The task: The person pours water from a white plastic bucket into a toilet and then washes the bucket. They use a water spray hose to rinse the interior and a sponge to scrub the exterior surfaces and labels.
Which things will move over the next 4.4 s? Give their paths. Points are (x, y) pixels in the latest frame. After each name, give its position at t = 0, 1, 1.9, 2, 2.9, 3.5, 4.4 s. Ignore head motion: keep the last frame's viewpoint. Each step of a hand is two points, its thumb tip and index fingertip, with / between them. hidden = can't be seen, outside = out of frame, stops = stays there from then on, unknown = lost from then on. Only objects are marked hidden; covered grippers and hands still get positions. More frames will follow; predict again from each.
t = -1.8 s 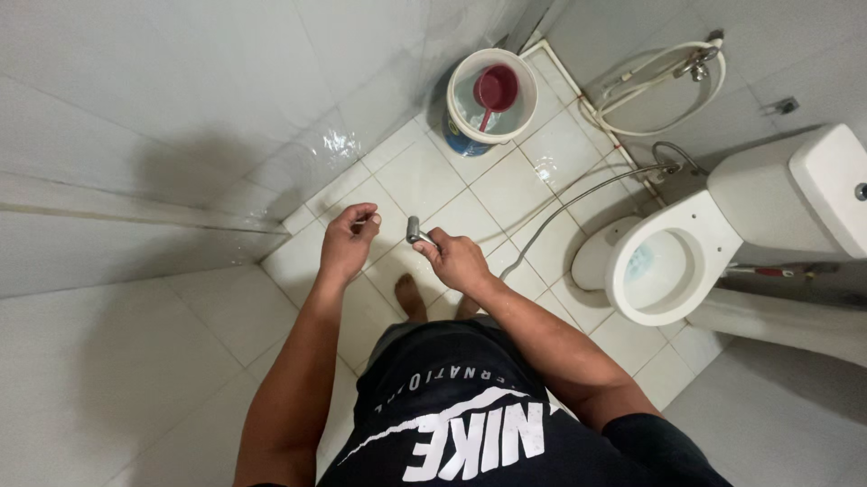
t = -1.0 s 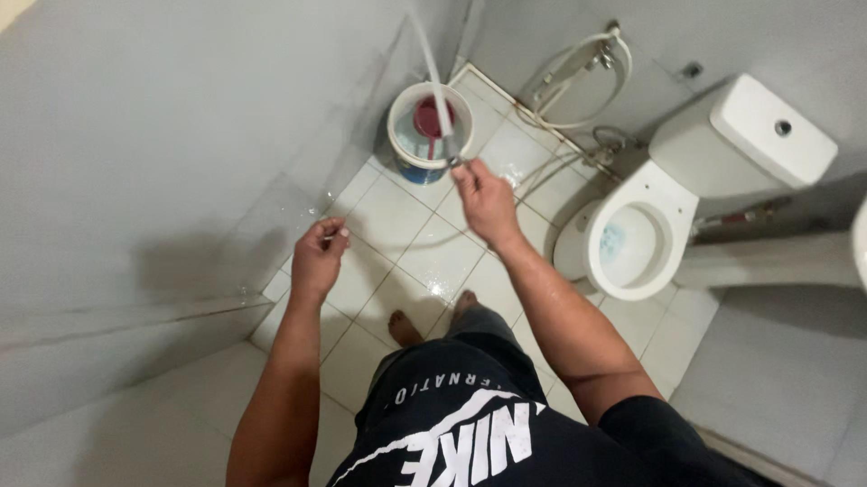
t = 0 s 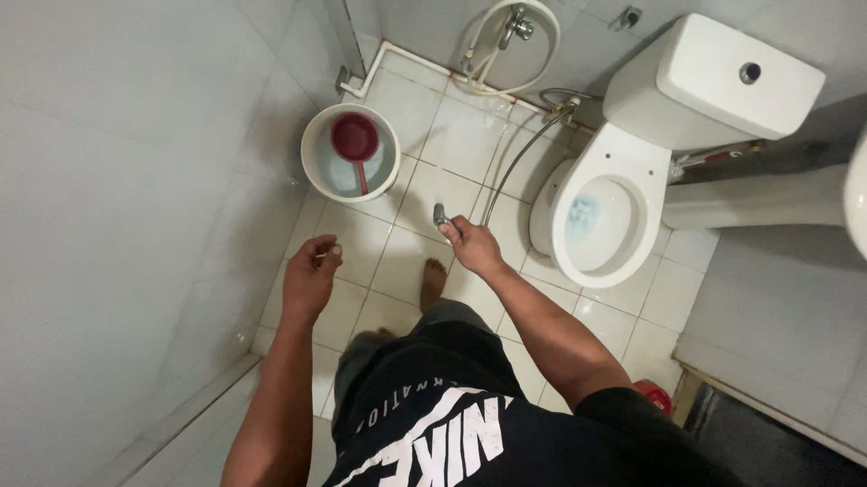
white plastic bucket with blue label: (349, 154) (349, 154) (398, 177) (412, 168) (482, 186) (479, 196) (547, 197)
red plastic water dipper: (354, 139) (354, 139) (421, 163) (443, 158) (578, 206) (559, 196) (628, 171)
chrome spray nozzle with hose: (443, 218) (428, 201) (404, 215) (420, 216) (554, 245) (546, 218) (549, 198)
left hand: (338, 251)/(335, 240) (344, 236)/(323, 234) (344, 248)/(334, 242) (356, 243)/(344, 238) (397, 247)/(385, 249) (403, 255)/(389, 250) (438, 244)/(418, 240)
right hand: (442, 224)/(451, 228) (415, 227)/(413, 218) (398, 240)/(405, 230) (421, 240)/(423, 224) (530, 255)/(530, 252) (528, 227)/(527, 227) (476, 264)/(485, 258)

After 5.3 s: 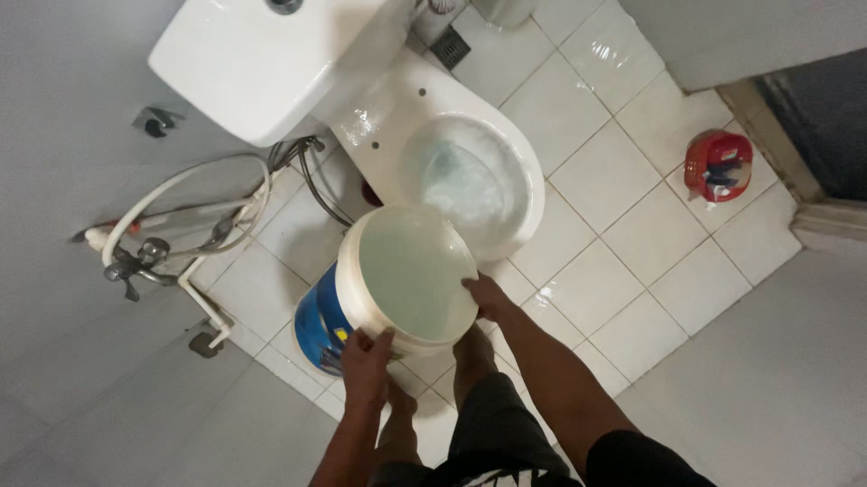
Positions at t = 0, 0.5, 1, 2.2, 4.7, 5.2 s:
white plastic bucket with blue label: (390, 288) (395, 277) (394, 275) (410, 237) outside outside
left hand: (389, 332)/(384, 333) (405, 308)/(395, 312) (422, 282)/(407, 286) (507, 175)/(475, 181) outside outside
right hand: (464, 281)/(464, 273) (462, 270)/(460, 268) (460, 254)/(460, 259) (479, 230)/(476, 232) unknown

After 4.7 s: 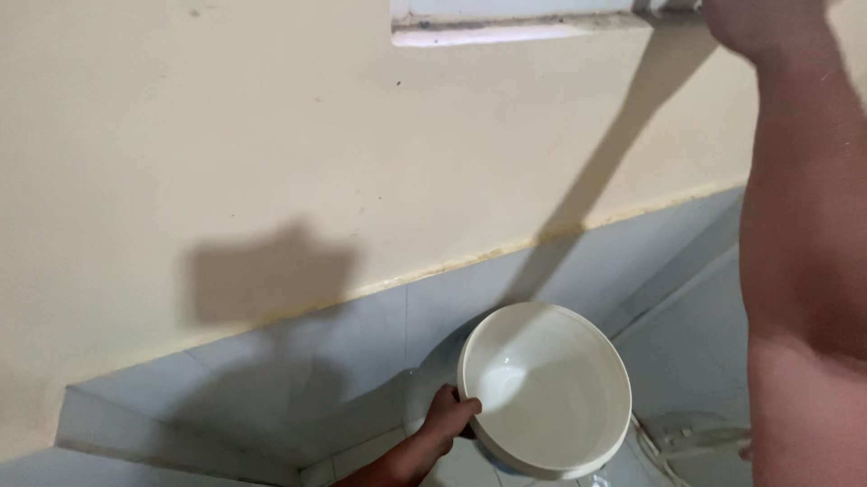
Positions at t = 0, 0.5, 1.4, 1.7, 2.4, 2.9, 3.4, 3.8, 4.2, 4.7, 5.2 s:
white plastic bucket with blue label: (545, 390) (561, 360) outside outside outside outside outside outside outside outside outside
left hand: (480, 404)/(471, 396) (500, 379)/(485, 369) outside outside outside outside outside outside outside outside outside

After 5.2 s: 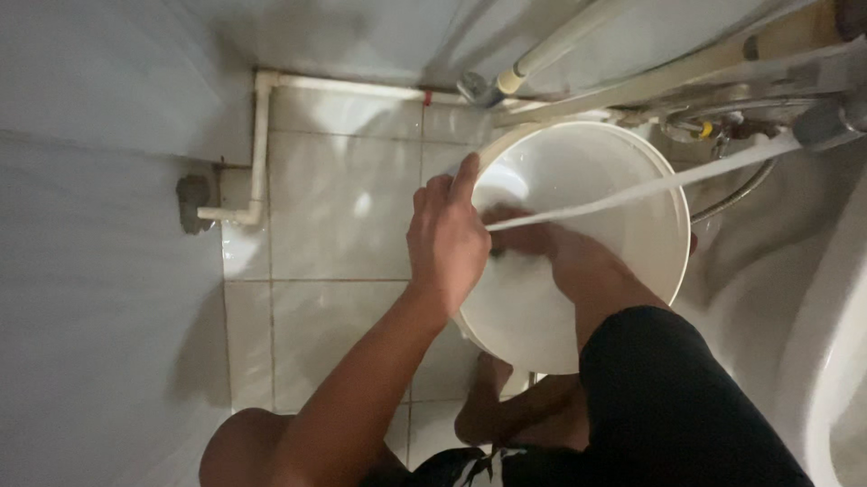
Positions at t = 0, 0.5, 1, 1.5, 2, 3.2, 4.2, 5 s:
white plastic bucket with blue label: (574, 243) (562, 251) (562, 248) (555, 243) (560, 244) (541, 221) (515, 171) (515, 177)
yellow-green sponge with steel wool: (494, 238) (473, 198) (474, 197) (476, 196) (477, 196) (442, 264) (441, 234) (420, 114)
left hand: (465, 215)/(467, 162) (452, 211)/(459, 159) (456, 209)/(466, 163) (452, 202)/(465, 157) (455, 202)/(467, 154) (448, 161)/(445, 137) (405, 128)/(395, 102) (395, 104)/(403, 93)
right hand: (472, 244)/(463, 234) (466, 195)/(462, 188) (439, 193)/(430, 191) (457, 194)/(447, 184) (468, 186)/(460, 172) (427, 210)/(416, 191) (428, 219)/(415, 201) (426, 94)/(439, 60)

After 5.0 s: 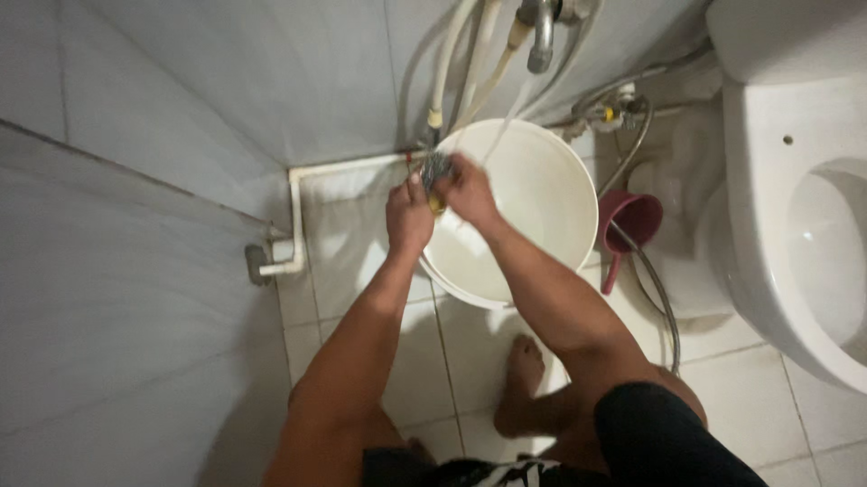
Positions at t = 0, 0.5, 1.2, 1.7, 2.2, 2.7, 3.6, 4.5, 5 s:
white plastic bucket with blue label: (508, 214) (510, 208) (508, 209) (491, 211) (494, 222) (491, 207) (507, 221) (500, 245) (517, 259)
yellow-green sponge with steel wool: (436, 180) (463, 147) (444, 169) (432, 262) (429, 255) (422, 233) (442, 178) (473, 202) (478, 261)
left hand: (415, 173)/(425, 169) (407, 173)/(421, 184) (406, 179)/(419, 180) (413, 177)/(409, 163) (407, 190)/(403, 181) (412, 178)/(405, 163) (427, 180)/(424, 178) (430, 195)/(431, 180) (451, 209)/(455, 188)
right hand: (448, 172)/(455, 151) (454, 161)/(458, 147) (446, 185)/(445, 176) (444, 254)/(433, 246) (432, 257)/(422, 247) (418, 210)/(413, 196) (456, 179)/(462, 160) (465, 201)/(465, 190) (425, 312)/(418, 307)

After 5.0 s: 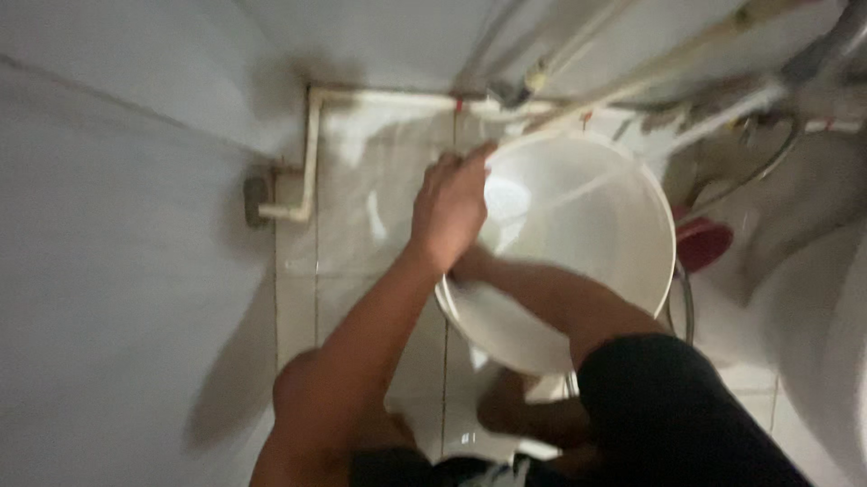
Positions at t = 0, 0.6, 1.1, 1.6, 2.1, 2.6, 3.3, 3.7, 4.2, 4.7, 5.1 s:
white plastic bucket with blue label: (555, 252) (559, 250) (565, 249) (556, 242) (554, 220) (542, 218) (533, 175) (418, 211) (428, 231) (469, 226) (508, 202)
yellow-green sponge with steel wool: (485, 213) (476, 280) (496, 256) (487, 224) (475, 183) (460, 130) (648, 197) (575, 210) (505, 200) (590, 162) (559, 173)
left hand: (483, 172)/(492, 143) (489, 174)/(495, 147) (491, 174)/(497, 147) (492, 171)/(493, 144) (477, 158)/(469, 133) (447, 147)/(440, 133) (440, 139)/(436, 110) (347, 155)/(295, 111) (411, 190)/(403, 159) (433, 264)/(423, 223) (448, 300)/(446, 275)
right hand: (422, 272)/(413, 262) (476, 272)/(475, 269) (492, 250)/(490, 246) (465, 205)/(461, 199) (422, 233)/(414, 224) (448, 173)/(432, 176) (669, 180)/(656, 167) (526, 236)/(594, 190) (489, 211)/(522, 191) (572, 168)/(570, 151) (569, 144)/(565, 138)

